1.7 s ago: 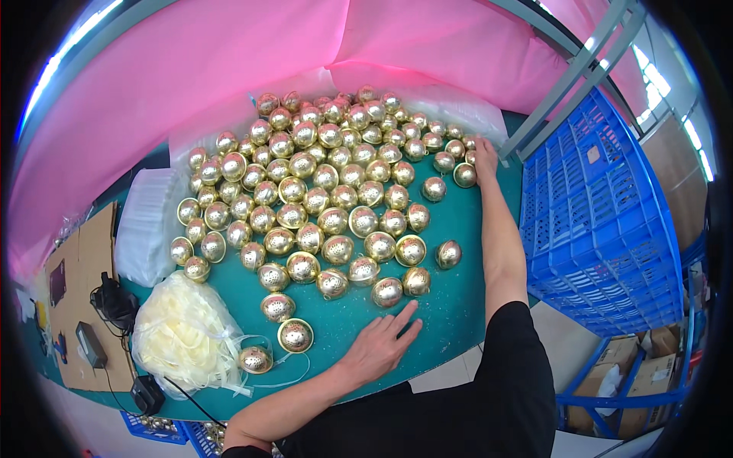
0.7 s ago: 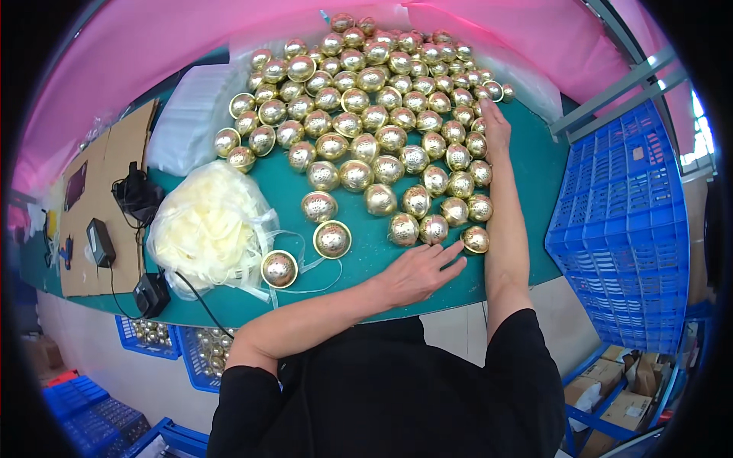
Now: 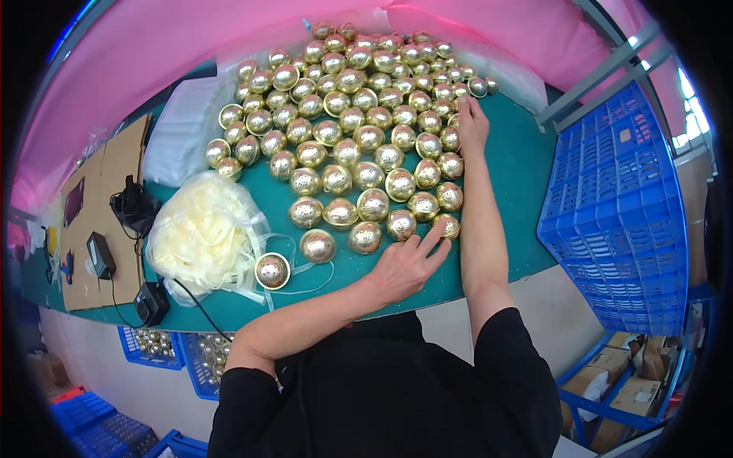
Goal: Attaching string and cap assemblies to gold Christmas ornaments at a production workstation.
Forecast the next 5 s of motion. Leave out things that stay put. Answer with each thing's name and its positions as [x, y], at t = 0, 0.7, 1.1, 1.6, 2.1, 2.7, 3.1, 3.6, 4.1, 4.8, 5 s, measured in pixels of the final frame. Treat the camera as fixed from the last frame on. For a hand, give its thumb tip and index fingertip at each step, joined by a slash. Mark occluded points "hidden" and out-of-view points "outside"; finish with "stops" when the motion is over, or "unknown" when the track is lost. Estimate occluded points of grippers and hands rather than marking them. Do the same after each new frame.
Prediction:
sheer cream ribbon: [325, 282] [325, 282] [325, 282] [330, 294] [344, 316] [321, 318] [319, 321] [333, 327] [405, 309] [333, 312] [325, 311]
left hand: [433, 264]/[456, 242] [431, 277]/[452, 258] [338, 332]/[336, 322] [311, 322]/[303, 310] [337, 307]/[341, 301] [322, 309]/[325, 304] [323, 311]/[325, 311] [326, 308]/[323, 298] [335, 308]/[328, 290] [338, 303]/[341, 309] [331, 299]/[332, 306]
right hand: [474, 99]/[475, 99] [508, 123]/[507, 124] [395, 277]/[391, 266] [355, 296]/[354, 293] [367, 313]/[364, 309] [342, 317]/[335, 305] [336, 315]/[331, 312] [345, 308]/[343, 306] [437, 274]/[430, 275] [349, 310]/[348, 306] [341, 308]/[340, 306]

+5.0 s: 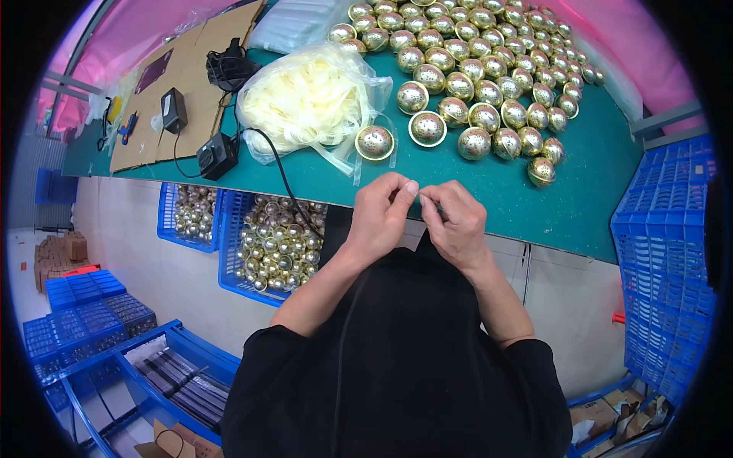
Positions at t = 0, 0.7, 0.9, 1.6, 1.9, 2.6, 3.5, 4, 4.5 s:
gold ball ornament: [374, 143] [400, 163] [418, 188] [422, 192] [424, 197] [419, 189] [415, 198] stops
sheer cream ribbon: [418, 192] [432, 173] [431, 175] [430, 178] [426, 181] [434, 183] [418, 181] [419, 176] [426, 180]
left hand: [424, 187]/[421, 196] [411, 184]/[408, 148] [427, 204]/[430, 166] [433, 206]/[435, 172] [431, 187]/[435, 182] [409, 142]/[416, 145] [430, 175]/[438, 167] [427, 176]/[428, 163] [433, 184]/[427, 159]
right hand: [434, 196]/[435, 192] [444, 174]/[446, 174] [445, 178]/[447, 176] [446, 183]/[445, 178] [443, 189]/[440, 182] [480, 201]/[467, 188] [435, 183]/[425, 194] [442, 186]/[437, 186] [446, 179]/[445, 169]

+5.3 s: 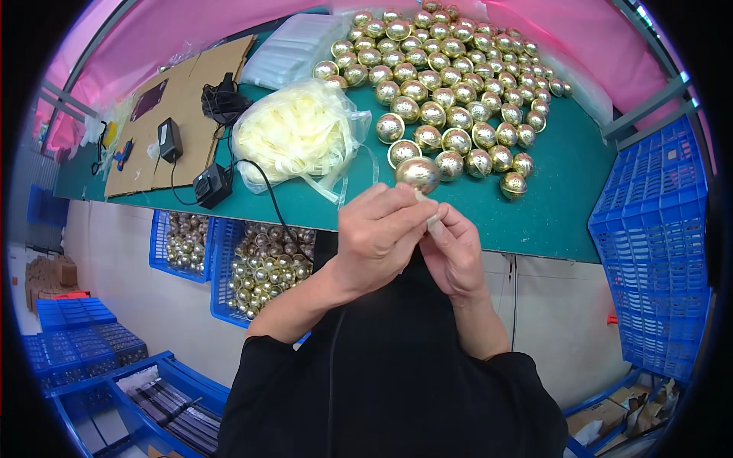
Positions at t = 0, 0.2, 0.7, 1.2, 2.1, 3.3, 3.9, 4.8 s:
gold ball ornament: [417, 175] [471, 173] [428, 267] [407, 228] [401, 216] [398, 228] [363, 240] hidden
sheer cream ribbon: [431, 213] [434, 206] [422, 218] [410, 199] [405, 200] [411, 195] [372, 213] hidden
left hand: [429, 214]/[442, 202] [432, 229]/[437, 215] [421, 209]/[426, 203] [420, 202]/[420, 202] [412, 201]/[412, 201] [416, 203]/[418, 200] [375, 217]/[378, 212] [291, 227]/[288, 215]
right hand: [445, 219]/[430, 215] [441, 224]/[429, 212] [435, 203]/[436, 197] [429, 198]/[428, 191] [416, 200]/[415, 203] [431, 183]/[428, 181] [389, 203]/[386, 199] [378, 195]/[372, 190]

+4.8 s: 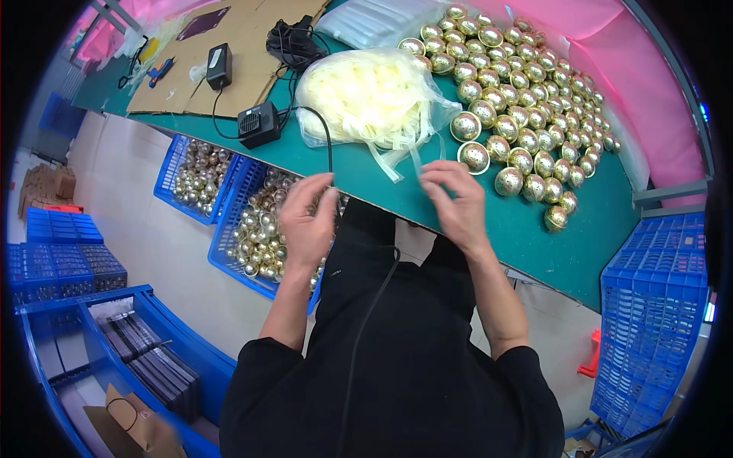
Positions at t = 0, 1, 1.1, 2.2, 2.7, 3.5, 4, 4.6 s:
gold ball ornament: [473, 158] [473, 158] [473, 158] [472, 196] [468, 204] [468, 204] [473, 205] [465, 209]
sheer cream ribbon: [417, 164] [456, 206] [456, 206] [491, 204] [488, 202] [485, 210] [487, 231] [479, 203]
left hand: [340, 189]/[340, 176] [460, 205]/[454, 209] [460, 204]/[454, 210] [482, 208]/[488, 177] [477, 222]/[485, 190] [477, 179]/[479, 180] [489, 187]/[491, 186] [487, 207]/[491, 182]
right hand: [440, 184]/[437, 177] [465, 213]/[464, 209] [466, 213]/[466, 207] [497, 206]/[498, 205] [492, 208]/[494, 204] [498, 224]/[493, 212] [488, 219]/[481, 207] [482, 208]/[473, 213]

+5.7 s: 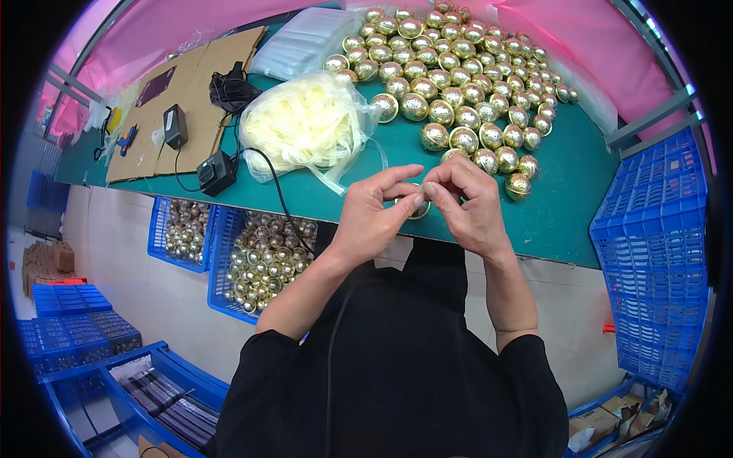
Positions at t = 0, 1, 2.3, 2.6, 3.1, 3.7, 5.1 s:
gold ball ornament: [412, 204] [496, 216] [405, 215] [407, 212] [410, 213] [411, 213] [389, 237]
sheer cream ribbon: [421, 192] [446, 209] [417, 195] [415, 193] [417, 191] [414, 191] [410, 198]
left hand: [431, 197]/[429, 170] [433, 217]/[438, 207] [420, 194]/[423, 196] [415, 188]/[427, 187] [422, 195]/[429, 189] [416, 187]/[423, 189] [408, 207]/[409, 205]
right hand: [439, 186]/[441, 186] [446, 209]/[445, 202] [429, 196]/[425, 198] [429, 193]/[427, 190] [429, 196]/[427, 191] [430, 190]/[428, 188] [420, 198]/[416, 194]

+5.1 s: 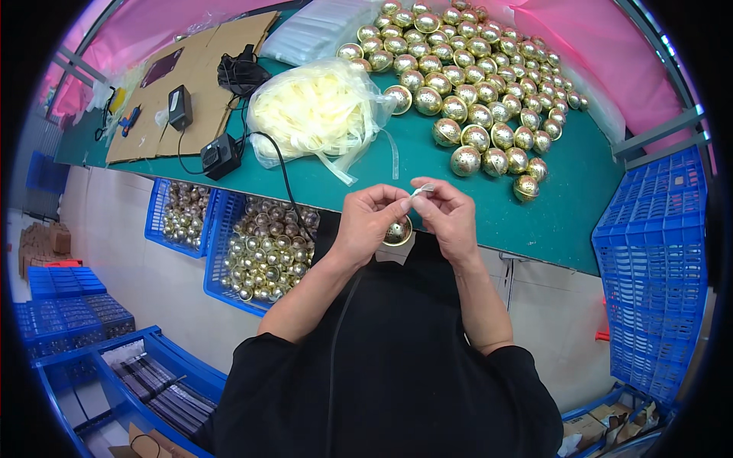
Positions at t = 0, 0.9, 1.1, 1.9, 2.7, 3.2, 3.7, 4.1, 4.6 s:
gold ball ornament: [396, 230] [248, 230] hidden hidden hidden hidden hidden hidden hidden
gold ball ornament: [465, 161] [465, 161] [465, 161] [465, 161] [465, 161] [465, 161] [459, 171] [444, 193] [440, 200]
sheer cream ribbon: [394, 152] [392, 153] [395, 156] [398, 203] [407, 199] [445, 197] [482, 197] [465, 192] [457, 196]
left hand: [417, 200]/[418, 199] [261, 216]/[257, 208] [305, 211]/[306, 202] [415, 212]/[419, 216] [409, 195]/[410, 206] [446, 182]/[443, 177] [471, 185]/[477, 160] [457, 211]/[458, 182] [451, 222]/[452, 191]
right hand: [430, 193]/[426, 188] [400, 137]/[405, 129] [403, 147]/[407, 148] [416, 206]/[414, 200] [421, 204]/[422, 200] [456, 204]/[458, 202] [490, 202]/[489, 203] [475, 194]/[473, 195] [467, 199]/[465, 199]

